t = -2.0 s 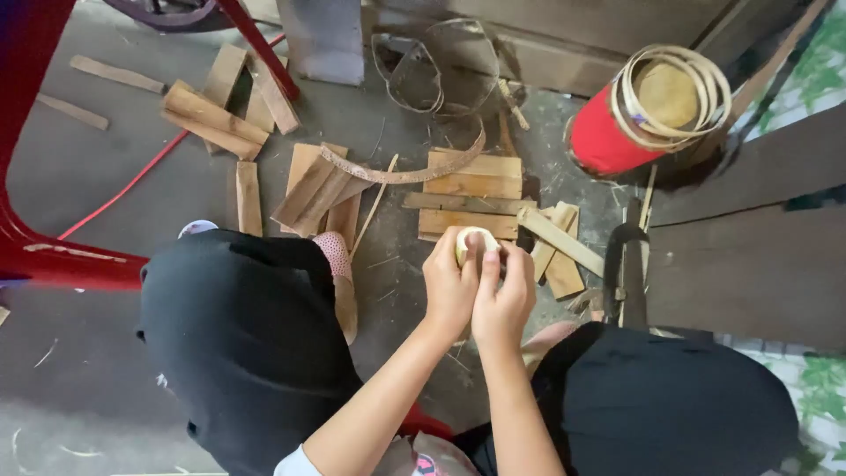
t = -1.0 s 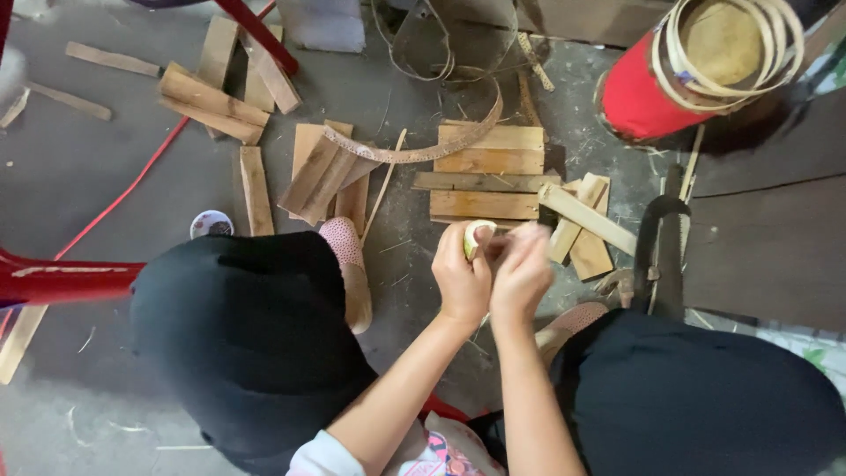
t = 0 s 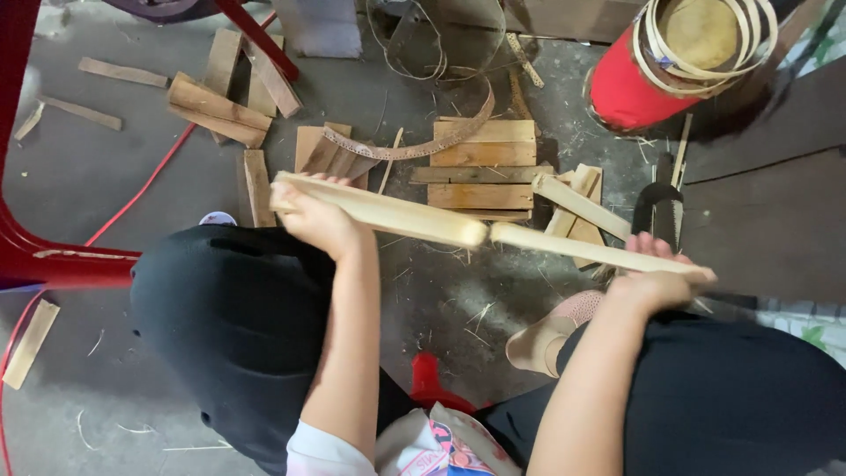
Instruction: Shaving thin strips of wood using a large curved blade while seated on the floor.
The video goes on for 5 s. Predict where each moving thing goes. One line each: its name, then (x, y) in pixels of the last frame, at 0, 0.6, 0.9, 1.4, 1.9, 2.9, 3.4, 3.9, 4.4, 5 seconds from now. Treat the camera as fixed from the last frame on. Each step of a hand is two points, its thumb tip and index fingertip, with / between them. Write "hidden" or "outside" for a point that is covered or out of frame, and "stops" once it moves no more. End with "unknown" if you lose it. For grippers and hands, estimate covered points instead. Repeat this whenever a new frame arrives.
split bamboo piece with green skin: (598, 254) (597, 261) (583, 264) (559, 272) (449, 172) (468, 160) (460, 177) (463, 191) (448, 183) (458, 193)
pale split bamboo half: (381, 212) (409, 231) (447, 278) (466, 281) stops
thin bamboo sliver: hidden hidden hidden hidden hidden (481, 215) (481, 227) (476, 225) (471, 223) (508, 188)
left hand: (277, 189)/(298, 180) (406, 170)/(413, 170) (480, 242)/(468, 230) (538, 285)/(546, 276) (455, 187)/(453, 186) (466, 206)/(462, 209) (476, 209)/(469, 223) (465, 208)/(473, 234) (452, 206)/(462, 235) (461, 218)/(468, 247)
right hand: (703, 272)/(683, 258) (721, 271)/(687, 250) (705, 248)/(669, 237) (672, 214)/(625, 202) (483, 243)/(481, 258) (488, 229)/(490, 239) (485, 235)/(488, 245) (474, 236)/(475, 250) (482, 232)/(489, 254) (542, 219)/(549, 239)

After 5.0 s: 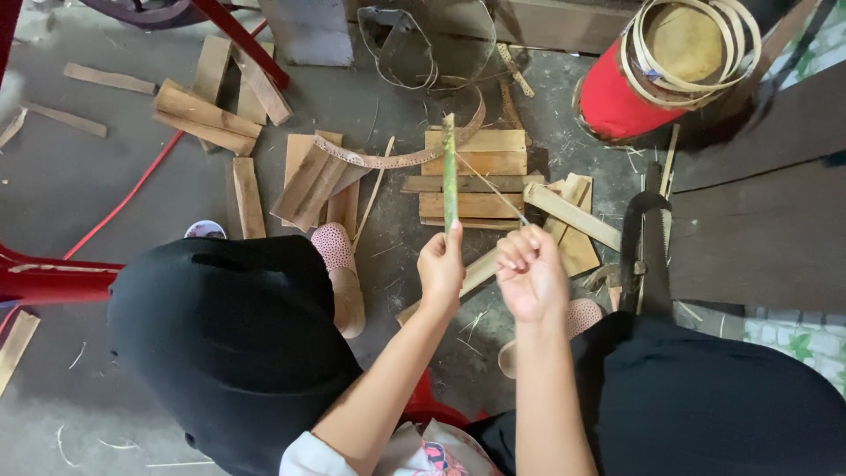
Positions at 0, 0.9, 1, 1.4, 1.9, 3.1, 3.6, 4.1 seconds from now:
split bamboo piece with green skin: (451, 201) (566, 224) (569, 229) (504, 233) (495, 236) (441, 285) (461, 234) (444, 188)
thin bamboo sliver: (500, 196) (565, 243) (566, 250) (546, 276) (519, 310) (620, 263) (631, 263) (622, 269)
left hand: (454, 226)/(461, 254) (524, 281)/(499, 284) (524, 285)/(498, 287) (509, 237)/(504, 263) (498, 241)/(490, 263) (452, 294)/(437, 282) (476, 230)/(482, 243) (438, 173)/(460, 163)
right hand: (533, 226)/(541, 246) (593, 224)/(575, 232) (575, 225)/(566, 236) (512, 237)/(508, 246) (515, 240)/(501, 257) (642, 250)/(635, 255) (574, 245)/(591, 239) (476, 254)/(458, 257)

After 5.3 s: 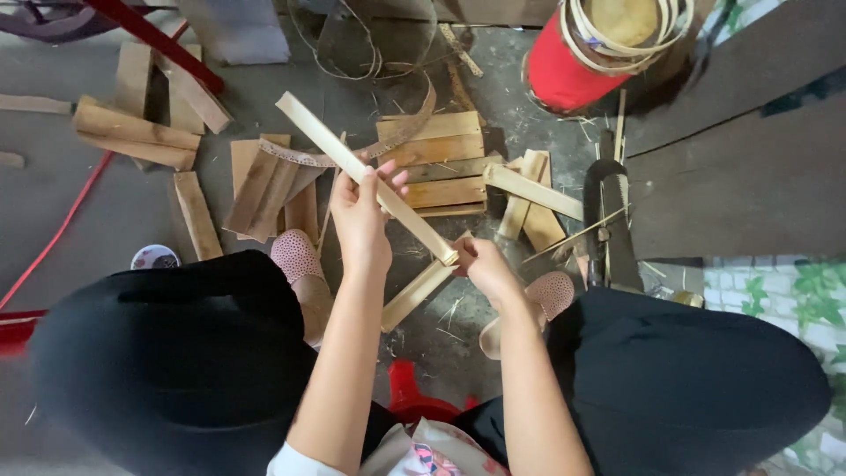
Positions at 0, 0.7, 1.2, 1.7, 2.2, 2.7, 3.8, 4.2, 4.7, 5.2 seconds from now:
split bamboo piece with green skin: (370, 181) (392, 179) (449, 341) (503, 342) (446, 228) (387, 344) (302, 277) (279, 285) (279, 276) (296, 275)
thin bamboo sliver: (576, 235) (576, 235) (576, 235) (576, 235) (576, 235) (576, 235) (576, 235) (576, 235) (559, 240) (618, 246)
large curved billhook knife: (594, 225) (594, 225) (594, 225) (594, 225) (594, 225) (594, 225) (375, 309) (318, 303) (316, 299) (326, 298)
left hand: (367, 169)/(364, 155) (402, 195)/(400, 164) (458, 419)/(462, 377) (518, 352)/(518, 316) (471, 214)/(457, 221) (403, 318)/(409, 329) (353, 276)/(305, 271) (326, 281)/(275, 269) (326, 272)/(276, 257) (338, 274)/(295, 266)
right hand: (450, 243)/(448, 251) (513, 239)/(488, 229) (556, 352)/(535, 334) (605, 372)/(593, 353) (634, 313)/(632, 307) (614, 329)/(625, 321) (439, 450)/(470, 422) (573, 276)/(573, 274) (520, 263)/(519, 270) (564, 309)/(564, 309)

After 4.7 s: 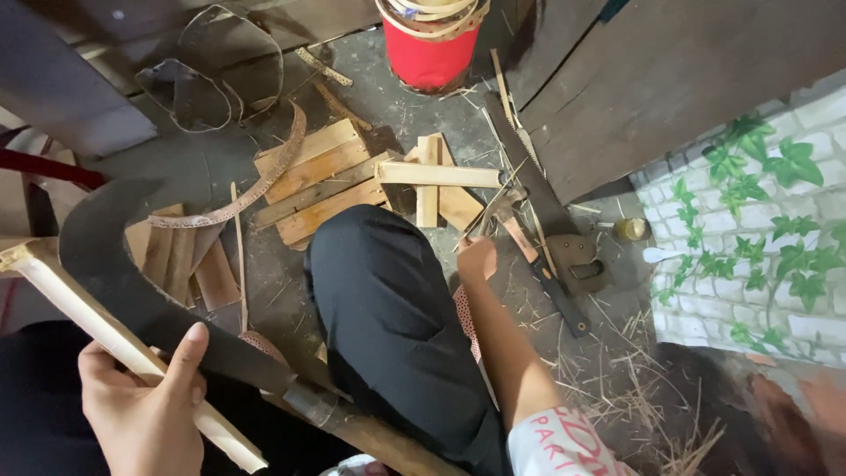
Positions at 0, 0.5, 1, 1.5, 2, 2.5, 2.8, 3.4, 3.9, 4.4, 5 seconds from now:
split bamboo piece with green skin: (135, 357) (148, 351) (167, 364) (175, 352) (180, 343) (183, 353) (178, 345) (182, 340) (167, 321) (175, 310) (192, 298)
thin bamboo sliver: (492, 205) (537, 193) hidden hidden hidden hidden hidden hidden hidden hidden hidden
large curved billhook knife: (227, 357) (236, 353) (246, 353) (256, 355) (256, 347) (259, 351) (262, 353) (264, 352) (259, 338) (267, 333) (273, 327)
claw hammer: (534, 262) (534, 262) (534, 262) (534, 262) (534, 262) (534, 262) (540, 264) (510, 276) stops
hand saw: (542, 198) (542, 198) (542, 198) (542, 198) (542, 198) (542, 198) (542, 198) (542, 198) (536, 198) (490, 220) (490, 219)
bunch of long thin bamboo strips: (513, 116) (513, 116) (513, 116) (513, 116) (513, 116) (513, 116) (513, 116) (513, 116) (513, 116) (513, 116) (510, 152)
clump of bamboo shavings: (601, 370) (601, 370) (572, 385) (598, 396) (636, 427) (661, 443) (634, 415) stops
left hand: (191, 334)/(130, 339) (202, 332)/(146, 342) (210, 328)/(157, 344) (221, 328)/(174, 336) (225, 321)/(177, 326) (223, 319)/(174, 327) (224, 323)/(177, 328) (230, 320)/(179, 321) (217, 305)/(175, 312) (225, 297)/(188, 301) (238, 289)/(203, 293)
right hand: (464, 240)/(468, 246) (512, 272)/(514, 272) (513, 377)/(530, 364) (553, 358)/(581, 350) (636, 432)/(635, 424) (603, 425)/(630, 407) (571, 313)/(585, 302) (533, 313)/(552, 301) (564, 277)/(573, 278) (508, 314)/(519, 314) (542, 238)/(546, 232)

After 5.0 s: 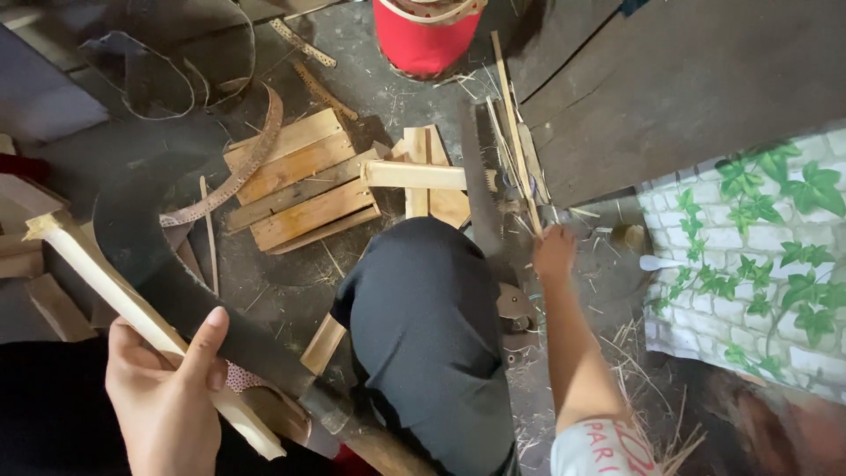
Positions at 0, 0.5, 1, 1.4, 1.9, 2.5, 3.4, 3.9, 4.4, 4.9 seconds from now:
split bamboo piece with green skin: (156, 333) (174, 331) (176, 342) (164, 349) (157, 355) (158, 357) (160, 354) (161, 352) (161, 350) (168, 346)
large curved billhook knife: (254, 349) (269, 347) (272, 361) (270, 367) (263, 369) (262, 368) (261, 366) stops
claw hammer: (507, 279) (507, 279) (507, 279) (507, 279) (507, 279) (507, 279) (507, 279) (507, 279) (507, 279) (503, 261)
hand saw: (485, 222) (485, 222) (485, 222) (485, 222) (491, 224) (494, 223) (540, 181) (517, 174) stops
short split bamboo piece: (426, 176) (426, 176) (426, 176) (426, 176) (426, 176) (426, 176) (426, 176) (426, 176) (428, 149) (434, 152)
bunch of long thin bamboo strips: (521, 159) (615, 268) (655, 385) (634, 363) stops
left hand: (211, 319)/(170, 325) (232, 317)/(190, 324) (235, 327)/(189, 328) (225, 333)/(180, 337) (214, 336)/(169, 340) (217, 336)/(174, 343) (214, 333)/(170, 340) (218, 334)/(178, 337) (216, 332)/(174, 329) (219, 330)/(180, 329)
right hand: (541, 240)/(545, 234) (644, 369)/(655, 357) outside (525, 353)/(531, 341) (512, 341)/(515, 343) (503, 330)/(504, 315) (541, 264)/(553, 265) (484, 206)/(483, 175) (473, 185)/(479, 157) (468, 193)/(484, 180)

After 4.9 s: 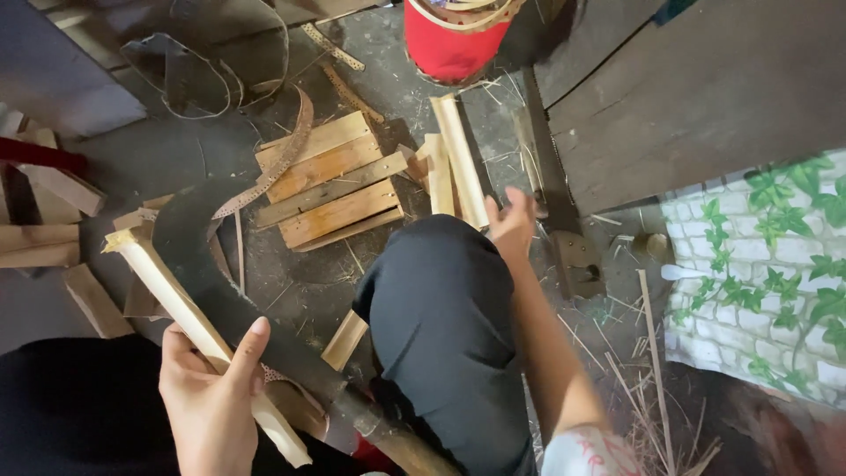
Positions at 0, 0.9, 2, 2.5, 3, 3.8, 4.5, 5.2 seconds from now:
split bamboo piece with green skin: (206, 341) (215, 343) (233, 368) (241, 371) (211, 418) (233, 456) (213, 469) (238, 449)
large curved billhook knife: (293, 360) (299, 363) (310, 376) (338, 378) (393, 346) (321, 381) (327, 373) (329, 377)
claw hammer: (526, 281) (511, 238) (442, 239) stops
left hand: (255, 328)/(217, 324) (265, 327)/(227, 322) (274, 351)/(237, 329) (288, 372)/(230, 329) (221, 411)/(241, 389) (247, 454)/(261, 465) (235, 457)/(242, 471) (251, 443)/(263, 462)
right hand: (491, 203)/(507, 190) (514, 250)/(522, 247) (670, 256)/(679, 246) (356, 400)/(348, 350) (407, 403)/(391, 386) (346, 446)/(351, 429) (347, 439)/(350, 422) (345, 443)/(347, 419)

